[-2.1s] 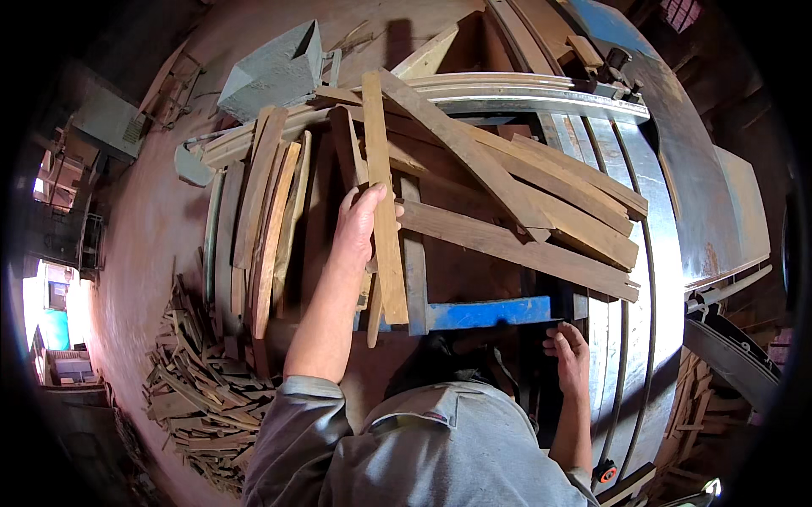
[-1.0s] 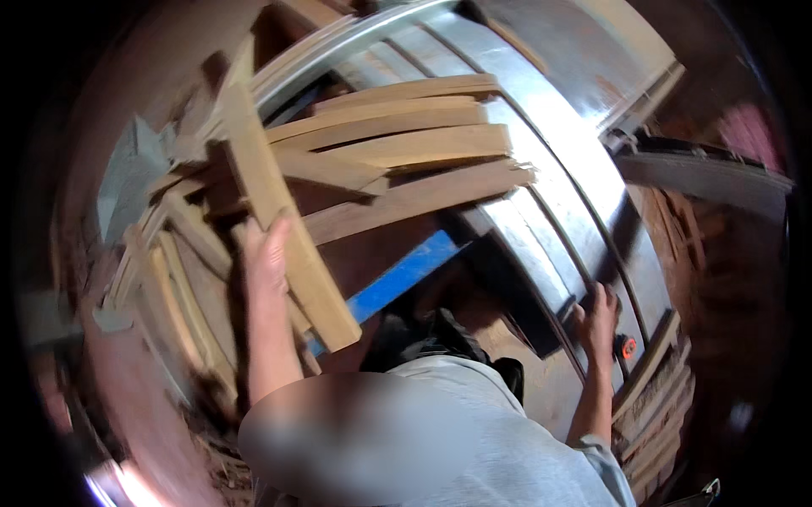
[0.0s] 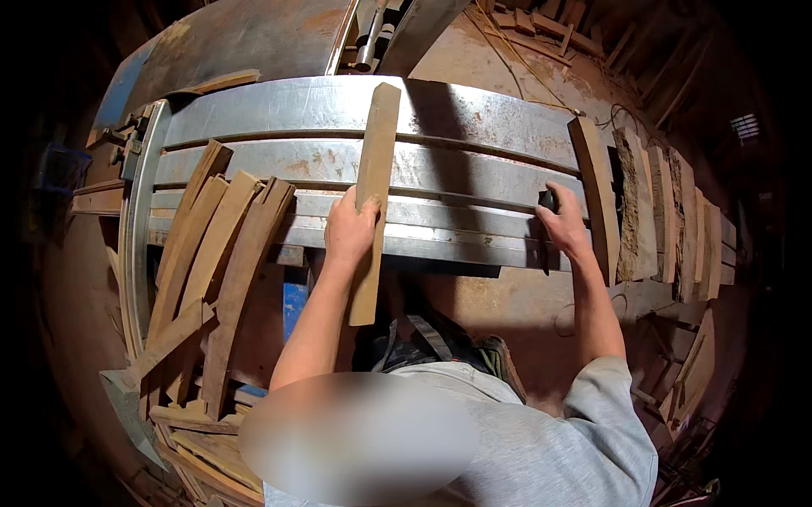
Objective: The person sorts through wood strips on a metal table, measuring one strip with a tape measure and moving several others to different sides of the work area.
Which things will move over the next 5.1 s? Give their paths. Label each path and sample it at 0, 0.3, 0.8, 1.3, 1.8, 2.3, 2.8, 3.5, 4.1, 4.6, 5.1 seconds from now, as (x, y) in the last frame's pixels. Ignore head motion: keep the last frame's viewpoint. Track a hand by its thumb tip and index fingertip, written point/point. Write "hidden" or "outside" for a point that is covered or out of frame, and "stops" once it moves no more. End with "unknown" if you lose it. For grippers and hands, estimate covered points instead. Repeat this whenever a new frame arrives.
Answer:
light tan wood strip: (373, 200) (362, 188) (360, 199) (360, 199) (360, 199) (356, 205) (351, 205) (350, 208) (338, 214) (339, 212) (240, 194)
orange and black tape measure: (548, 200) (500, 252) (426, 315) (436, 312) (467, 309) (493, 257) (484, 216) (484, 216) (512, 208) (514, 185) (519, 179)
left hand: (375, 198)/(365, 194) (369, 225)/(357, 208) (418, 314)/(415, 293) (416, 313)/(417, 287) (352, 273)/(348, 267) (357, 292)/(349, 264) (347, 293)/(348, 265) (346, 289)/(351, 268) (311, 279)/(361, 264) (329, 288)/(356, 270) (244, 288)/(236, 252)
right hand: (543, 207)/(548, 182) (527, 230)/(485, 230) (427, 311)/(412, 277) (440, 311)/(410, 289) (453, 318)/(451, 320) (481, 245)/(481, 251) (466, 206)/(472, 209) (469, 205)/(473, 208) (507, 165)/(507, 179) (508, 153)/(525, 143) (369, 264)/(364, 219)

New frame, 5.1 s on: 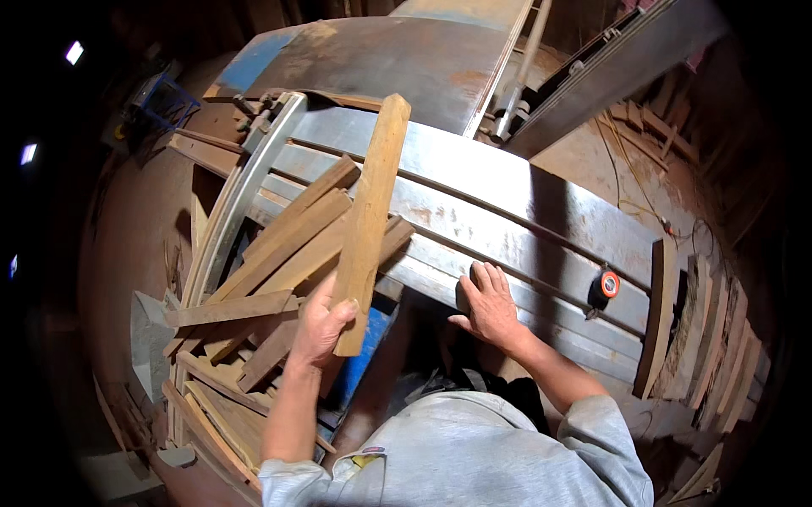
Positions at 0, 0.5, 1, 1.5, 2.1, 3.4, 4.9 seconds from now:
light tan wood strip: (372, 218) (297, 184) (296, 173) (305, 167) (317, 173) (309, 152) (297, 145)
grooved metal sliding saw table: (495, 234) (495, 234) (495, 234) (495, 234) (495, 234) (492, 214) (460, 226)
left hand: (355, 301)/(352, 266) (274, 240)/(252, 208) (273, 219)/(259, 198) (276, 206)/(268, 196) (308, 175)/(306, 170) (306, 150)/(304, 151) (292, 171)/(262, 157)
right hand: (454, 318)/(466, 279) (463, 316)/(466, 274) (469, 323)/(474, 281) (474, 325)/(479, 284) (475, 327)/(489, 286) (484, 337)/(491, 295) (462, 337)/(474, 300)

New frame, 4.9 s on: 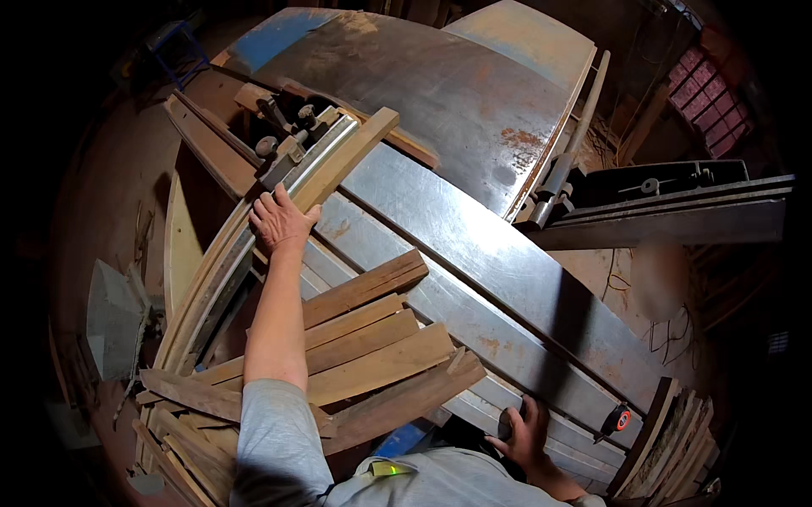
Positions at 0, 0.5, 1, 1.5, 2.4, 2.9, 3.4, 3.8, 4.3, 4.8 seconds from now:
light tan wood strip: (326, 175) (325, 179) (312, 191) (312, 199) (565, 429) (585, 462) (548, 478) (507, 483) (612, 446) (643, 456)
grooved metal sliding saw table: (501, 323) (506, 323) (511, 323) (511, 322) (539, 350) stops
left hand: (314, 211)/(276, 184) (314, 210)/(275, 183) (305, 231)/(296, 207) (289, 230)/(281, 220) (477, 439)/(493, 418) (524, 464)/(531, 450) (489, 470)/(498, 451) (454, 463)/(448, 445) (524, 489)/(510, 460) (565, 497)/(583, 462)
right hand: (489, 442)/(509, 413) (489, 437)/(508, 410) (489, 432)/(508, 403) (490, 431)/(510, 402) (530, 467)/(571, 425) (547, 477)/(571, 452) (531, 496)/(548, 471) (507, 499)/(506, 475) (584, 473)/(595, 432) (609, 458)/(610, 447)

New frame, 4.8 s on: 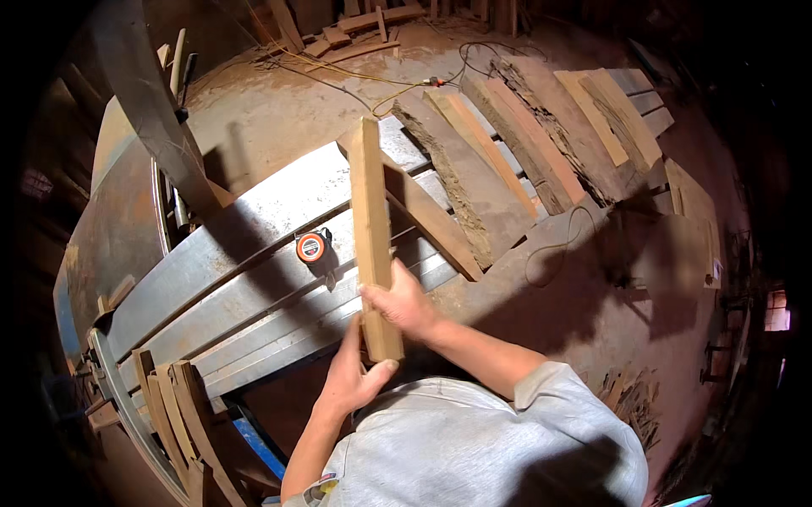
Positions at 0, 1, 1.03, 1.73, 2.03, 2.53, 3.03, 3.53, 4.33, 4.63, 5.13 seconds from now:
light tan wood strip: (373, 241) (480, 161) (466, 162) stops
brown wood strip with angled ends: (197, 484) (197, 484) (197, 484) (198, 474) (195, 477) (172, 474) (175, 461) (150, 416) (127, 351) stops
grooved metal sliding saw table: (266, 281) (266, 281) (266, 281) (266, 281) (266, 281) (266, 281) (266, 281) (266, 281) (247, 278) stops
left hand: (389, 364)/(363, 313) (225, 428)/(215, 426) (219, 438)/(210, 437) (200, 494)/(184, 481) (201, 499)/(187, 488) (184, 485)/(190, 480) (180, 466)/(186, 451) (156, 420)/(161, 412) (140, 363)/(133, 360) (135, 359)/(126, 359) (135, 357)/(125, 358)
right hand: (360, 286)/(366, 269) (427, 182)/(411, 152) (414, 194)/(396, 166) (311, 340)/(284, 311) (321, 337)/(285, 309) (325, 334)/(289, 311) (319, 341)/(285, 318) (319, 348)/(287, 325) (331, 356)/(304, 326) stops

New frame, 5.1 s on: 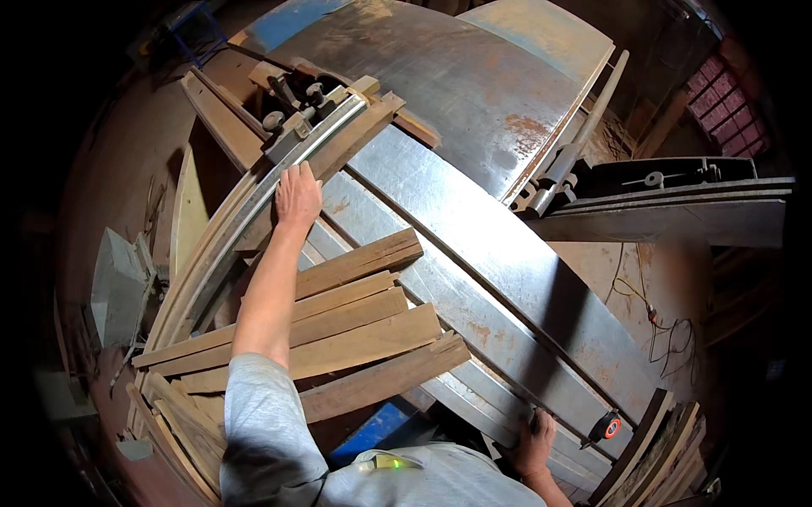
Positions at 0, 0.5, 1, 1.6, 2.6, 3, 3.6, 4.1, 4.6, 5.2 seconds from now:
brown wood strip with angled ends: (321, 169) (319, 165) (315, 170) (312, 168) (314, 164) (312, 168) (308, 171) (286, 199) (282, 203) (323, 292)
left hand: (318, 183)/(305, 167) (315, 183)/(297, 171) (320, 183)/(286, 157) (315, 184)/(282, 161) (313, 183)/(280, 158) (315, 184)/(280, 160) (313, 189)/(281, 162) (262, 231)/(258, 216) (249, 247)/(244, 236) (322, 374)/(326, 346)

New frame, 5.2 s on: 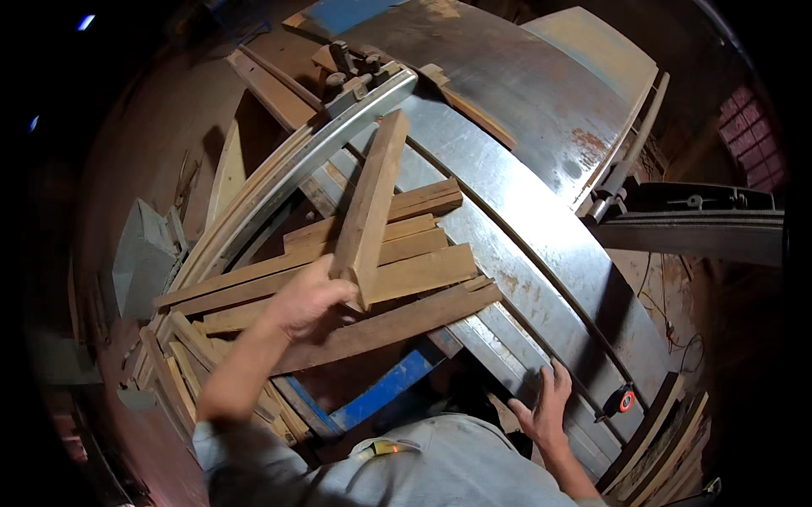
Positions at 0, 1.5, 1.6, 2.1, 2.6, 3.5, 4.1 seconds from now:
brown wood strip with angled ends: (370, 209) (390, 168) (388, 169) (391, 155) (397, 144) (385, 137) (388, 134)
left hand: (356, 287)/(363, 267) (360, 206)/(340, 179) (363, 202)/(342, 177) (380, 179)/(362, 162) (387, 164)/(372, 149) (378, 155)/(362, 141) (380, 153)/(364, 142)
right hand: (511, 402)/(542, 367) (491, 379)/(508, 347) (490, 380)/(508, 347) (495, 386)/(513, 354) (502, 393)/(521, 359) stops

